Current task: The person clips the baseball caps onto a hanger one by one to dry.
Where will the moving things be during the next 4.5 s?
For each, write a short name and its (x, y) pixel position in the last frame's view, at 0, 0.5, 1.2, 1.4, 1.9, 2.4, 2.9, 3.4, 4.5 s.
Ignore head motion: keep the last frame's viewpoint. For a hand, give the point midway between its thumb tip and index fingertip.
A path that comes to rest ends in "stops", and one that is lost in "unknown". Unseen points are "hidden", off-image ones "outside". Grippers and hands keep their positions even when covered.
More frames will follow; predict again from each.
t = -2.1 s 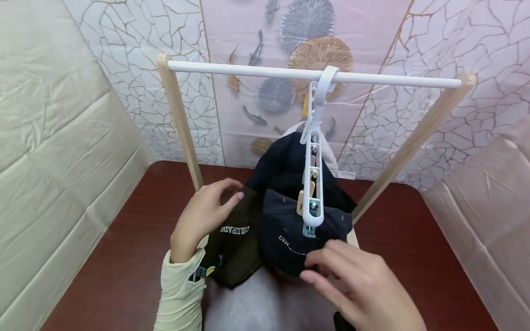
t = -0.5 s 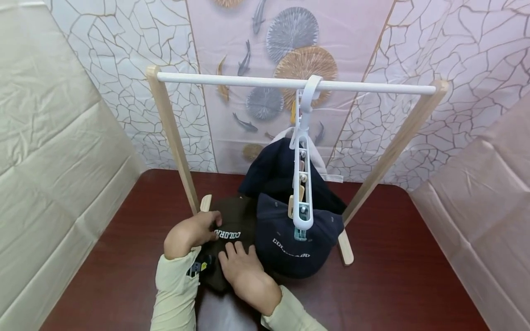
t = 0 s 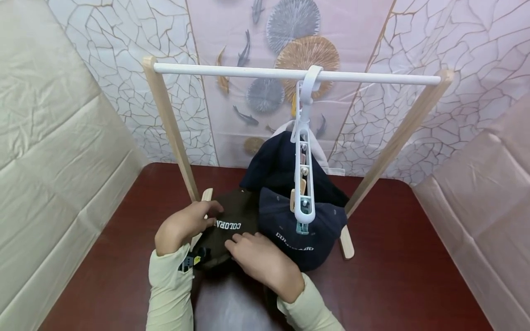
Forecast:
brown Colorado baseball cap: (229, 231) (225, 233) (227, 251) (225, 251) (227, 239) (224, 227) (235, 230) (250, 231) (266, 239)
left hand: (226, 218) (227, 209) (227, 218) (224, 228) (223, 222) (208, 187) (225, 186) (233, 193) (263, 210)
right hand: (239, 252) (245, 240) (243, 217) (243, 212) (250, 205) (252, 205) (254, 216) (277, 213) (284, 213)

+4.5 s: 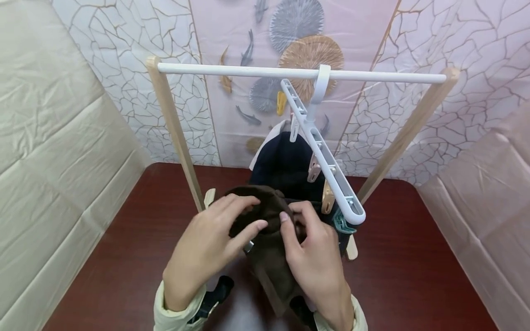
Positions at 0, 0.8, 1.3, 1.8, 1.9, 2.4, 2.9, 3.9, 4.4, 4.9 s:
brown Colorado baseball cap: (269, 241) (259, 268) (246, 277) (254, 280) (250, 281) (245, 276) (248, 262) (249, 271) (253, 273) (259, 267)
left hand: (266, 211) (269, 232) (256, 235) (255, 238) (252, 241) (243, 238) (244, 230) (253, 224) (255, 220) (263, 219)
right hand: (287, 214) (268, 226) (277, 228) (291, 242) (287, 243) (288, 237) (287, 213) (281, 226) (283, 232) (290, 225)

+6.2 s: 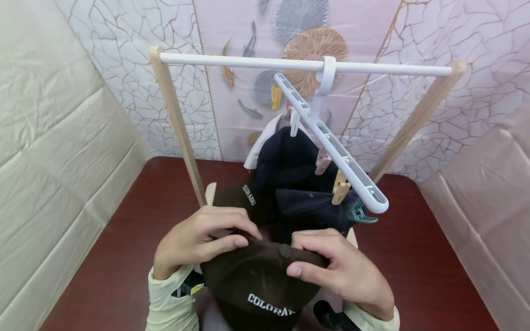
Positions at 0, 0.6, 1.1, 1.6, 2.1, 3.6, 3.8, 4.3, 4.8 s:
brown Colorado baseball cap: (261, 283) (301, 289) (322, 284) (328, 289) (330, 288) (303, 283) (308, 282) (319, 276) (325, 273)
white multi-clip hanger with caps: (320, 131) (320, 131) (320, 131) (320, 131) (314, 136) (275, 133) (273, 131) (271, 128) (274, 120)
left hand: (260, 238) (295, 245) (324, 214) (377, 199) (355, 207) (224, 181) (217, 171) (232, 167) (220, 148)
right hand: (299, 266) (299, 263) (319, 255) (316, 241) (316, 255) (313, 258) (315, 257) (331, 252) (334, 247)

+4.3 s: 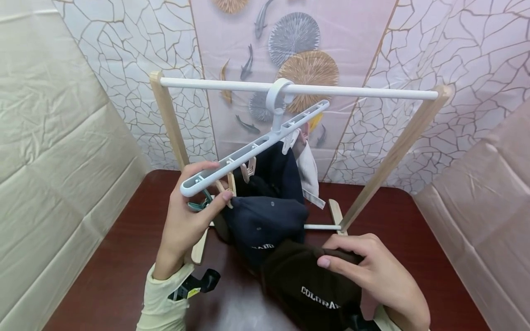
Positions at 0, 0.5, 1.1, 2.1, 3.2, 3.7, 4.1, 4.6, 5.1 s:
brown Colorado baseball cap: (312, 284) (318, 282) (332, 280) (338, 270) (320, 276) (307, 283) (308, 284) (280, 277) (278, 280)
white multi-clip hanger with caps: (267, 142) (270, 134) (282, 124) (287, 129) (279, 137) (273, 145) stops
left hand: (229, 179) (218, 160) (223, 167) (256, 160) (314, 205) (302, 215) (295, 222) (286, 223) (283, 218)
right hand: (324, 261) (327, 255) (332, 251) (347, 216) (313, 225) (293, 245) (296, 256) (291, 254) (288, 252)

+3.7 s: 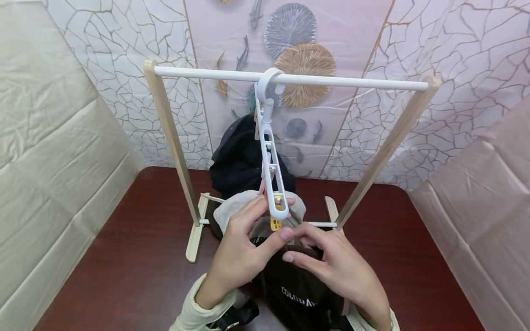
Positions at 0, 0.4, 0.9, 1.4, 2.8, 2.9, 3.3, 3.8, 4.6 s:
brown Colorado baseball cap: (303, 287) (304, 288) (275, 283) (273, 287) (273, 275) (272, 276) (275, 272) (278, 275) (294, 265)
left hand: (298, 217) (291, 224) (282, 226) (278, 221) (284, 220) (286, 222) (291, 227) (294, 231) (277, 209)
right hand: (288, 248) (291, 259) (287, 258) (283, 256) (285, 242) (285, 243) (288, 242) (287, 236) (309, 236)

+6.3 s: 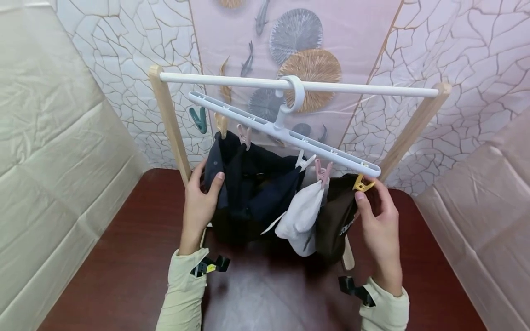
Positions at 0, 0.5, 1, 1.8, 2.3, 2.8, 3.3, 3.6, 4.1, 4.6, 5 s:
brown Colorado baseball cap: (340, 218) (345, 201) (351, 181) (279, 134) stops
white multi-clip hanger with caps: (281, 134) (281, 134) (288, 136) (280, 141) (289, 145) (303, 150) (308, 150) (309, 151) (317, 151) (323, 150) (323, 151)
left hand: (222, 164) (232, 172) (239, 176) (218, 175) (253, 211) (305, 245) (325, 252) (334, 257) (304, 226) (252, 186) (264, 199)
right hand: (366, 183) (380, 188) (350, 188) (339, 186) (319, 222) (304, 236) (318, 235) (328, 238) (356, 230) (381, 223) (375, 224)

